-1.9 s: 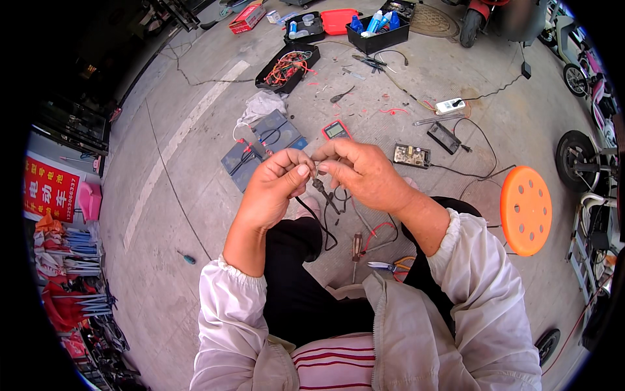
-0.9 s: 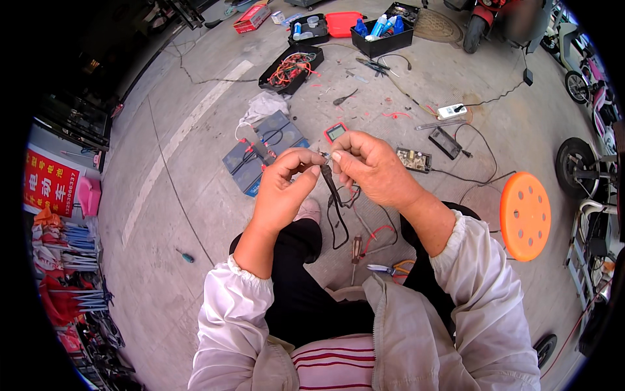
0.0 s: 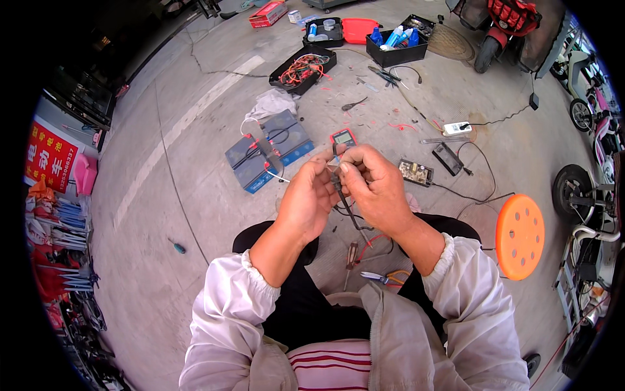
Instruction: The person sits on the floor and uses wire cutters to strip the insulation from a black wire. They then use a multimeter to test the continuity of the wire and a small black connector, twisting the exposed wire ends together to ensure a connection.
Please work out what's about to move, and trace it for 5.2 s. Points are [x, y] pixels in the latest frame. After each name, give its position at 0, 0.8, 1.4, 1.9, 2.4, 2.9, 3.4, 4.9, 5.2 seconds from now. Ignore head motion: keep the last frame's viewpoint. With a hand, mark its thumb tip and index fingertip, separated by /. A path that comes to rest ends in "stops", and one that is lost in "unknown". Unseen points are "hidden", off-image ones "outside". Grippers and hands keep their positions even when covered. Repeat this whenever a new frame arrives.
black cable with connector: [341, 195] [322, 196] [317, 197] [323, 199] [330, 199] [321, 200] [334, 194] [321, 199] [329, 201]
left hand: [322, 160]/[343, 152] [327, 159]/[327, 168] [327, 167]/[328, 176] [327, 164]/[333, 172] [332, 160]/[335, 167] [324, 163]/[329, 170] [334, 170]/[334, 175] [334, 167]/[336, 173] [338, 167]/[339, 171]

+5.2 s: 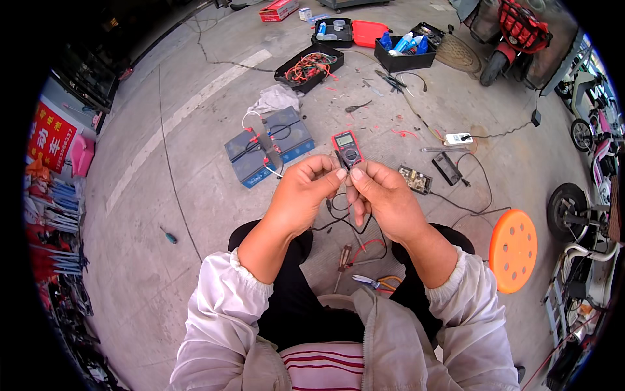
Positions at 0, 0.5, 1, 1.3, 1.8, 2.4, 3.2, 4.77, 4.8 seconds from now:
black cable with connector: [332, 203] [333, 207] [326, 200] [330, 200] [340, 206] [334, 213] [341, 213] stops
left hand: [344, 170]/[344, 174] [344, 173]/[343, 178] [337, 168]/[339, 175] [336, 164]/[345, 174] [343, 179]/[349, 184] [337, 198]/[337, 198] [343, 192]/[339, 192] [340, 187]/[340, 186] [340, 188]/[340, 186]
right hand: [355, 176]/[354, 182] [354, 178]/[355, 185] [354, 180]/[357, 176] [354, 179]/[352, 181] [359, 185]/[361, 179] [355, 195]/[357, 187] stops

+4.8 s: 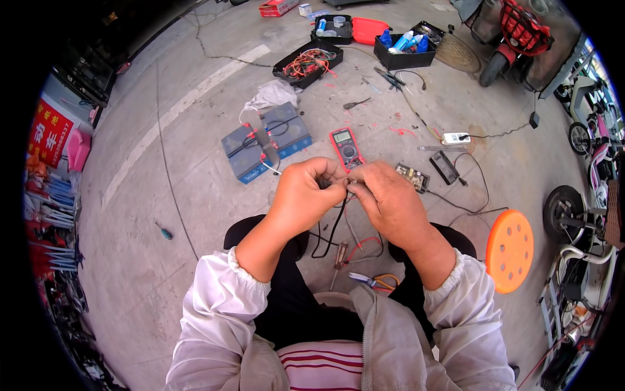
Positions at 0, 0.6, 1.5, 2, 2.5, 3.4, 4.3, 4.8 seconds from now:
black cable with connector: [342, 208] [353, 204] [354, 206] [323, 201] [303, 187] [313, 167] [301, 176] [279, 197]
left hand: [342, 184]/[341, 183] [343, 180]/[344, 178] [345, 182]/[345, 180] [337, 169]/[339, 178] [308, 147]/[312, 157] [276, 161]/[277, 164] [282, 159]/[285, 162] [268, 163]/[271, 165]
right hand: [355, 188]/[361, 178] [356, 181]/[363, 173] [355, 178]/[356, 177] [354, 178]/[348, 172] [360, 186]/[369, 183] [393, 179]/[390, 197] [351, 213]/[354, 215] [353, 222]/[352, 223]

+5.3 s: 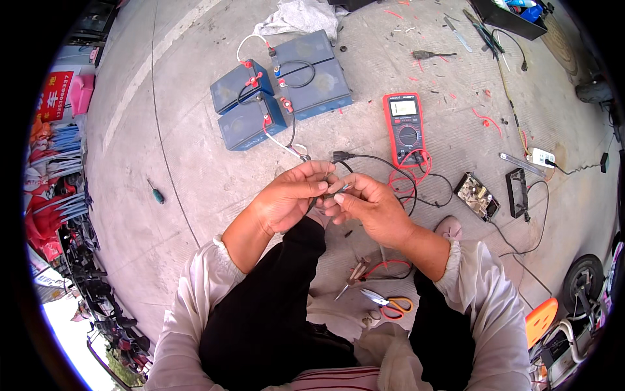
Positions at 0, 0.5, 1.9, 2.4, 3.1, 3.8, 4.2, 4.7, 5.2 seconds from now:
black cable with connector: [324, 195] [319, 185] [329, 195] [318, 203] [317, 207] [315, 205] [323, 204] [327, 207] [330, 211]
red-tipped multimeter probe: [382, 250] [382, 250] [382, 250] [382, 250] [378, 238] [389, 237] [381, 217] [393, 214] [379, 229]
left hand: [325, 182]/[333, 169] [321, 194]/[327, 167] [348, 179]/[343, 146] [342, 178]/[342, 150] [341, 185]/[344, 159] [338, 179]/[340, 154] [344, 178]/[345, 154] [349, 186]/[350, 159] [351, 188]/[352, 162]
right hand: [341, 196]/[331, 191] [357, 186]/[351, 177] [341, 210]/[342, 202] [408, 240]/[407, 238] [385, 257]/[381, 249] [393, 244]/[389, 239] [375, 220]/[373, 206] [385, 219]/[381, 202] [374, 234]/[368, 219]

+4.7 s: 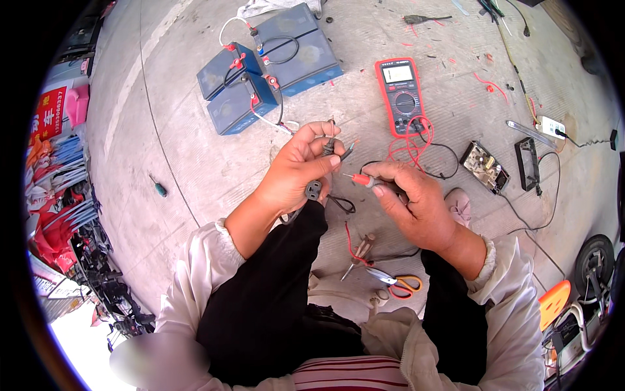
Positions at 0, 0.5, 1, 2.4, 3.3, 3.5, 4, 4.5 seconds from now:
black cable with connector: [315, 184] [318, 187] [315, 181] [332, 188] [322, 185] [322, 185] [318, 181] [304, 179]
red-tipped multimeter probe: [386, 187] [371, 205] [369, 210] [385, 223] [376, 222] [381, 198] [362, 140] [390, 140]
left hand: [338, 158]/[337, 130] [339, 161]/[340, 133] [335, 155]/[334, 130] [349, 165]/[352, 135] [341, 158]/[340, 131] [340, 158]/[340, 130] [337, 151]/[335, 125] [318, 148]/[315, 124]
right hand: [378, 193]/[373, 175] [366, 210]/[358, 194] [366, 213]/[356, 198] [355, 231]/[348, 204] [426, 166]/[425, 155] [435, 193]/[438, 192] [383, 165]/[372, 146] [405, 163]/[399, 141]

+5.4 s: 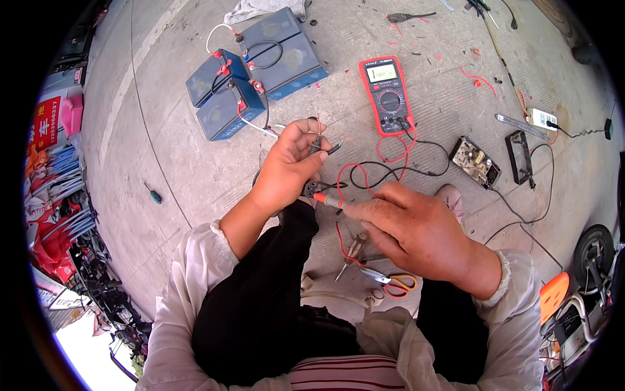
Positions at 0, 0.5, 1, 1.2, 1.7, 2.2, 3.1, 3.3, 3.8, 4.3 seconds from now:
black cable with connector: [311, 184] [307, 184] [305, 190] [303, 192] [295, 192] [300, 186] [290, 190] [293, 191] [301, 193] [304, 197]
red-tipped multimeter probe: [356, 209] [363, 217] [354, 232] [346, 238] [338, 244] [345, 236] [340, 237] [339, 244] [342, 252] [339, 256]
black-tipped multimeter probe: [378, 257] [378, 257] [378, 257] [378, 257] [378, 257] [379, 259] [381, 261] [381, 251] [407, 199] [386, 189]
left hand: [324, 156]/[321, 127] [321, 153]/[319, 124] [321, 163]/[322, 133] [320, 164]/[320, 133] [312, 164]/[312, 134] [320, 155]/[319, 127] [310, 157]/[308, 128] [314, 161]/[311, 129] [321, 171]/[322, 139] [326, 175]/[327, 142]
right hand: [378, 230]/[356, 210] [466, 127]/[428, 137] [389, 174]/[384, 171] [382, 166]/[376, 160] [422, 173]/[422, 172] [368, 269]/[356, 267] [384, 268]/[381, 266] [384, 260]/[390, 259] [394, 196]/[382, 175] [369, 180]/[354, 173]

